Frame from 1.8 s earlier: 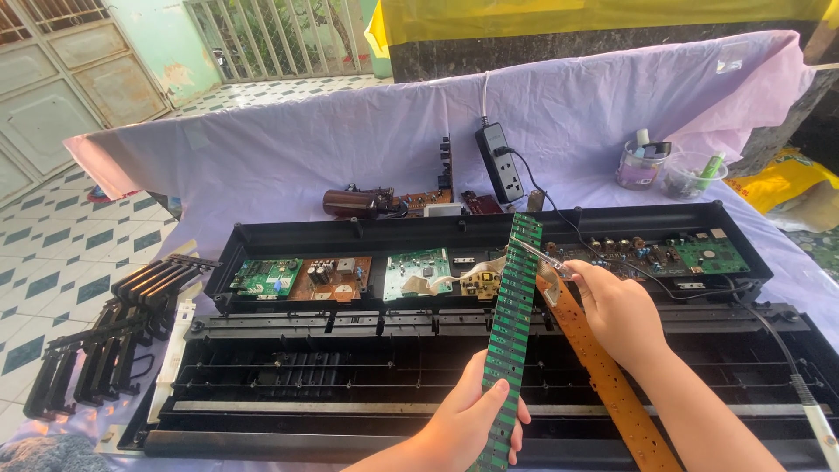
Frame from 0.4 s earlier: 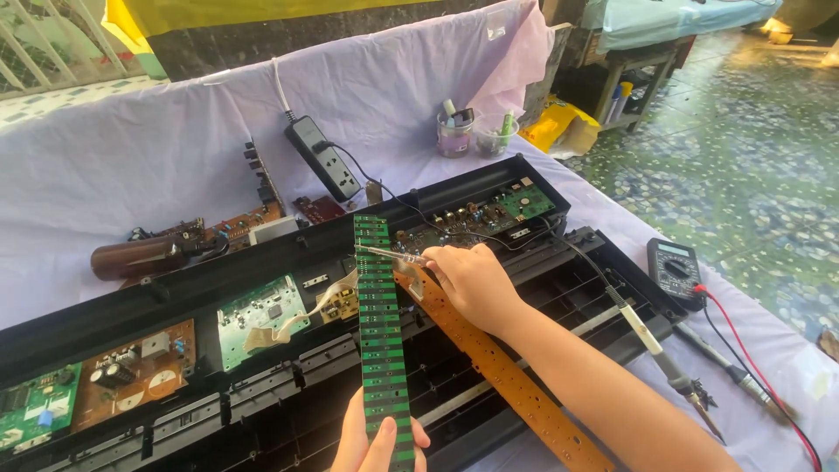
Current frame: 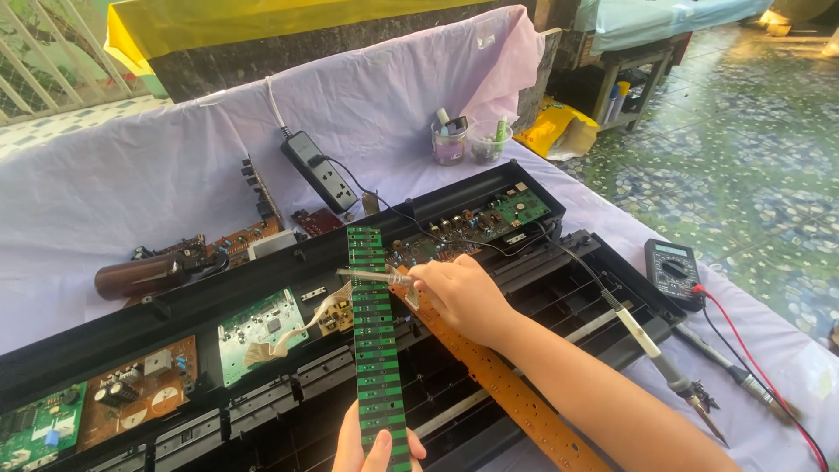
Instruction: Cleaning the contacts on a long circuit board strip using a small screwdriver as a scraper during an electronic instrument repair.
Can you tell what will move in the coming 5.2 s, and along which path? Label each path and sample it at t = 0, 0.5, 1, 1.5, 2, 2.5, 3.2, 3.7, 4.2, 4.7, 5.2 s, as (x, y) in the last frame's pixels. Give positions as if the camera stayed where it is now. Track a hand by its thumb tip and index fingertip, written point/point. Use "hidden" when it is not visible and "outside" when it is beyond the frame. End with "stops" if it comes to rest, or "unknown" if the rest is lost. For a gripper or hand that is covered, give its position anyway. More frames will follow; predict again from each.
long green circuit board strip: (376, 351) (373, 352) (372, 349) (372, 350) (367, 354) (371, 359) (366, 364) stops
small metal screwdriver: (396, 279) (405, 269) (395, 287) (399, 278) (398, 295) (398, 286) (402, 283) (412, 273) (401, 280) (405, 274) (399, 281)
left hand: (386, 425)/(387, 390) (384, 422)/(386, 391) (385, 421)/(388, 393) (383, 420)/(386, 391) (368, 418)/(380, 389) (379, 425)/(384, 392) (370, 426)/(380, 384) stops
right hand: (421, 284)/(412, 280) (431, 283)/(420, 272) (416, 291)/(405, 286) (426, 287)/(417, 280) (413, 300)/(411, 291) (412, 291)/(408, 294) (419, 287)/(410, 280) (425, 277)/(418, 271) (420, 280)/(412, 276) (425, 275)/(417, 274) (414, 285)/(409, 279)

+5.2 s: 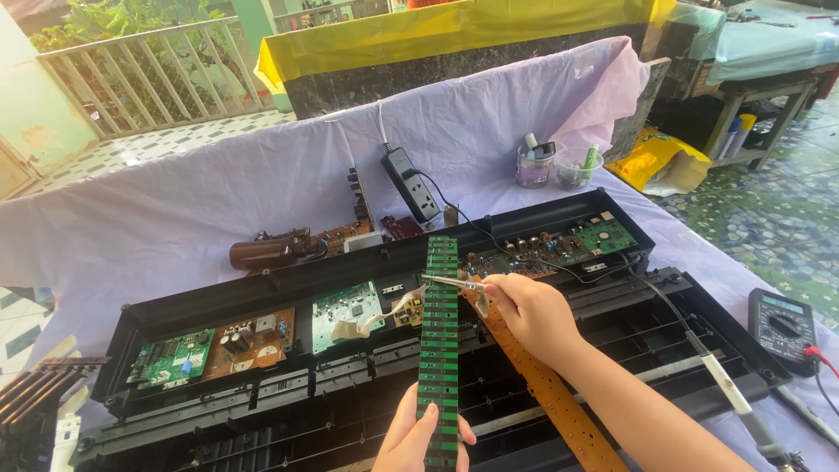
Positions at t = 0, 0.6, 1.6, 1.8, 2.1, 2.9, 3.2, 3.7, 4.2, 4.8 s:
left hand: (436, 402)/(453, 380) (435, 403)/(451, 378) (440, 405)/(452, 382) (440, 407)/(452, 385) (441, 407)/(452, 384) (440, 408)/(452, 383) (439, 408)/(451, 385) (441, 411)/(453, 384) (444, 410)/(454, 384) (447, 417)/(455, 387)

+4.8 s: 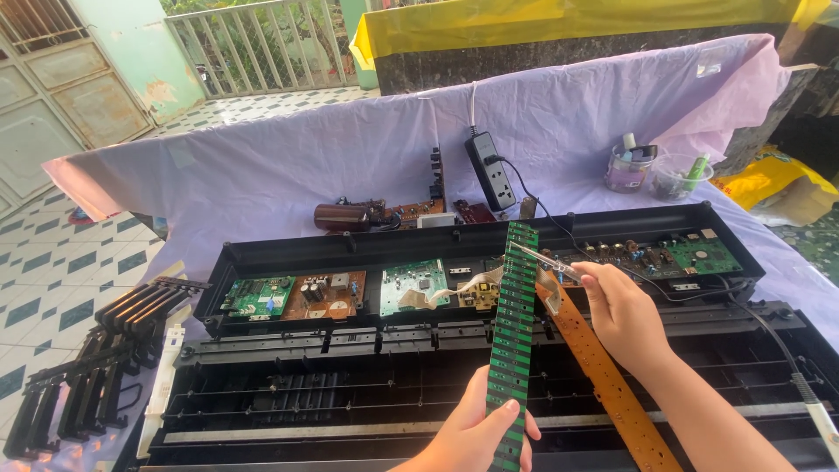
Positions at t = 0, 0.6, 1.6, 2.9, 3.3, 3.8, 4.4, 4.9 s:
small metal screwdriver: (561, 267) (560, 270) (548, 276) (571, 267) (560, 266) (567, 274) (571, 275) (563, 286)
right hand: (587, 282)/(574, 270) (582, 284)/(575, 272) (570, 293)/(563, 279) (592, 282)/(583, 270) (580, 283)/(573, 272) (586, 277)/(574, 282) (593, 279)/(580, 290) (586, 284)/(576, 298)

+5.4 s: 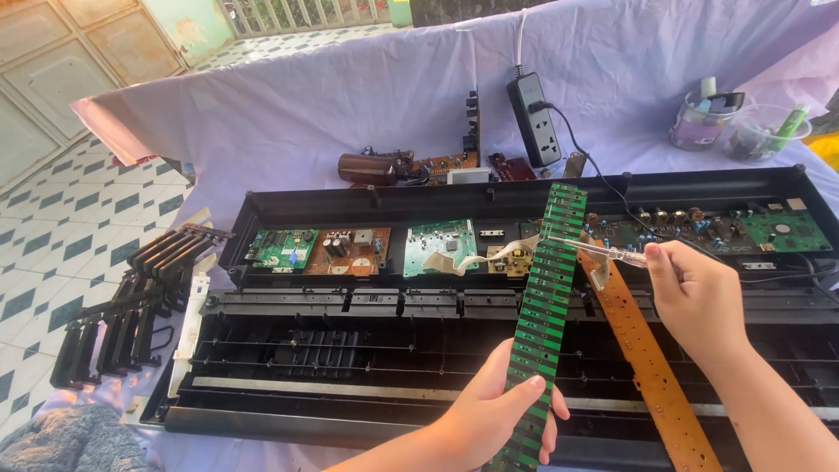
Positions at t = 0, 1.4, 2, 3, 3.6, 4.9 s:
small metal screwdriver: (625, 257) (619, 254) (602, 259) (603, 253) (596, 274) (594, 277)
left hand: (542, 378)/(554, 354) (548, 387)/(553, 354) (544, 380)/(553, 352) (532, 366)/(547, 358) (508, 343)/(533, 354) (505, 337)/(532, 353)
right hand: (651, 249)/(670, 292) (650, 246)/(660, 290) (622, 262)/(644, 291) (628, 261)/(610, 256) (629, 267)/(604, 269) (625, 266)/(603, 275)

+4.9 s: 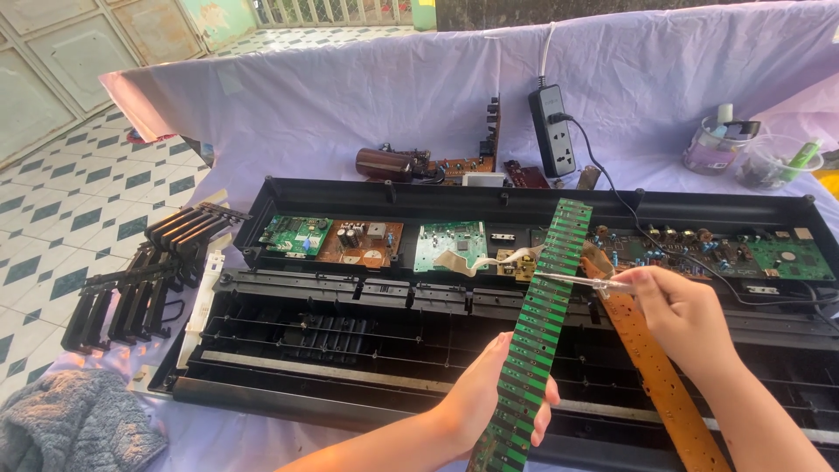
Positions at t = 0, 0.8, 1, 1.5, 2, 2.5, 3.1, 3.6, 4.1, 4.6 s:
small metal screwdriver: (603, 285) (623, 270) (596, 282) (601, 283) (605, 275) (602, 284) stops
left hand: (515, 333)/(539, 351) (512, 332)/(541, 351) (513, 336)/(541, 354) (529, 351)/(544, 355) stops
right hand: (635, 275)/(612, 283) (657, 263)/(629, 271) (619, 279)/(604, 281) (621, 284)/(609, 277) (629, 279)/(611, 274) (625, 283)/(609, 284) (628, 281)/(610, 280) (628, 278)/(614, 279) (625, 283)/(604, 287) (624, 280)/(606, 281)

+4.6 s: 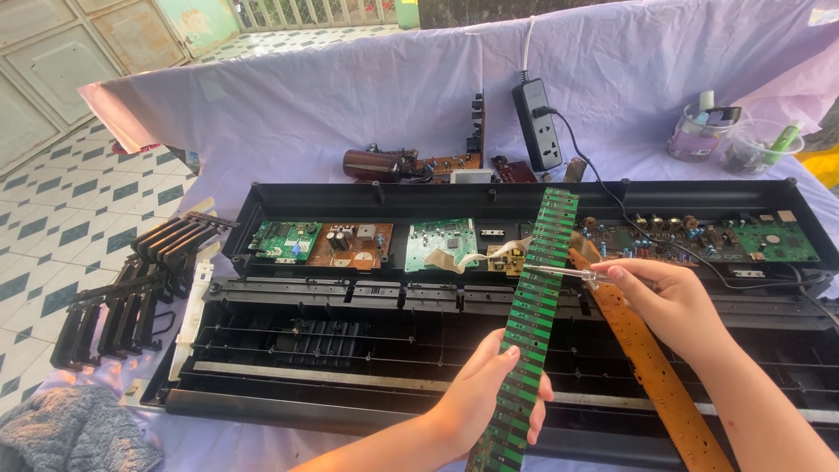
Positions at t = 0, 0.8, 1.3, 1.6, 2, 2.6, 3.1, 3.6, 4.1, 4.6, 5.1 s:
small metal screwdriver: (590, 275) (582, 296) (566, 356) (567, 421) (575, 402) (582, 344) (576, 386) (582, 366) (576, 397) (588, 339) (580, 347)
left hand: (519, 349)/(536, 343) (509, 337)/(535, 347) (470, 321)/(539, 346) stops
right hand: (610, 271)/(593, 272) (605, 284)/(582, 295) (578, 364)/(620, 385) (592, 428)/(621, 434) (599, 418)/(620, 417) (601, 353)/(632, 365) (598, 394)/(635, 400) (602, 379)/(642, 378) (600, 419)/(630, 407) (604, 358)/(638, 365) (598, 359)/(618, 377)

